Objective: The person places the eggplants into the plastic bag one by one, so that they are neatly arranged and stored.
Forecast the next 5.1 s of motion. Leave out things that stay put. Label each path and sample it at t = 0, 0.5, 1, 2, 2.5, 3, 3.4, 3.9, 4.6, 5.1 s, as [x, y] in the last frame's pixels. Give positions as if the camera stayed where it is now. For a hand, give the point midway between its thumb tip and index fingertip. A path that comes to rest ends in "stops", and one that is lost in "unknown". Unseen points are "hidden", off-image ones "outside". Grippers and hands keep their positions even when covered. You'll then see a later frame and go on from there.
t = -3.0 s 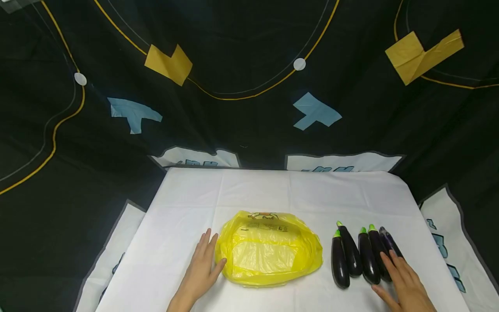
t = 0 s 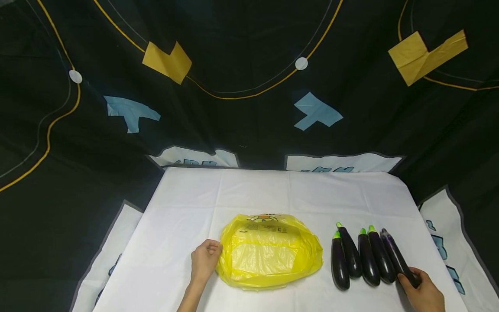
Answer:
long eggplant with purple stem: [398, 258] [399, 260] [400, 262] [402, 264] [399, 263] [396, 262] [390, 262] [383, 261] [372, 257] [352, 257]
right hand: [399, 271] [400, 271] [399, 272] [402, 273] [396, 270] [393, 267] [385, 267] [378, 265] [366, 259] [347, 259]

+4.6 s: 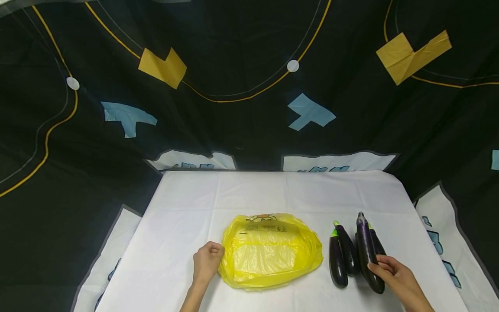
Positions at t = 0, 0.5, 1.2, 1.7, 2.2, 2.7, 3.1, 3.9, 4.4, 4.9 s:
long eggplant with purple stem: [369, 253] [350, 254] [325, 257] [308, 259] [293, 261] [279, 259] [272, 258] [259, 251] [250, 249] [248, 251]
right hand: [364, 256] [345, 256] [321, 261] [306, 262] [292, 265] [277, 264] [270, 263] [256, 257] [247, 255] [244, 257]

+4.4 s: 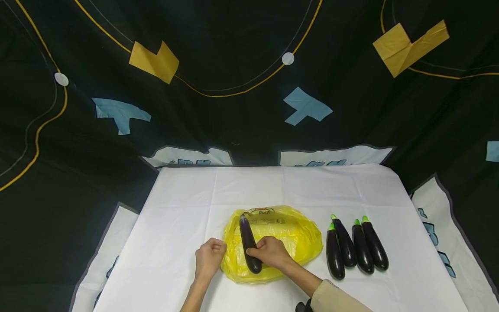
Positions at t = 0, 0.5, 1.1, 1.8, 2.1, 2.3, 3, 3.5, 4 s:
right hand: [246, 250] [243, 253] [239, 256] [239, 256] [239, 256] [241, 255] [247, 249] [252, 246] [258, 248]

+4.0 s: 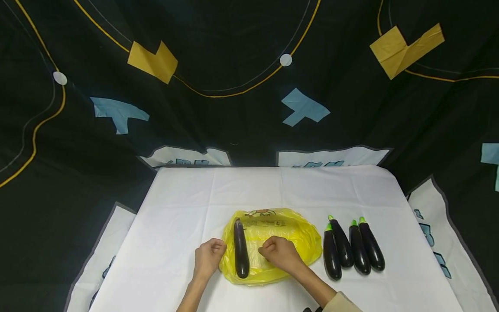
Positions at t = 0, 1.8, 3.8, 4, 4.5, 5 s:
right hand: [255, 248] [375, 240] [371, 247] [372, 247] [374, 247] [377, 246]

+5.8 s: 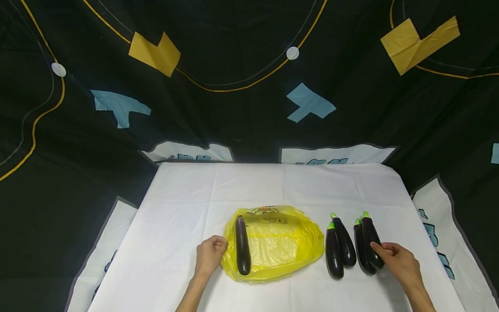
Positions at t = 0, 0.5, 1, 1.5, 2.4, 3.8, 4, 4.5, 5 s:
dark eggplant with green stem: [372, 241] [362, 238] [344, 235] [326, 234] [295, 237] [260, 243] [259, 243] [256, 243] [255, 244]
right hand: [370, 242] [360, 240] [341, 237] [323, 236] [292, 240] [258, 246] [256, 246] [252, 245] [251, 246]

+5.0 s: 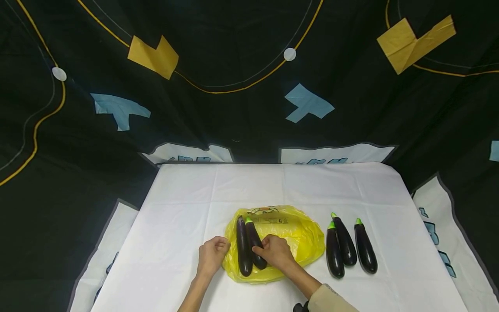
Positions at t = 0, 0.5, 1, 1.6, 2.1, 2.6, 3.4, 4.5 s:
right hand: [252, 247] [250, 247] [251, 246] [251, 247] [251, 246] [254, 243] [256, 243] [260, 240]

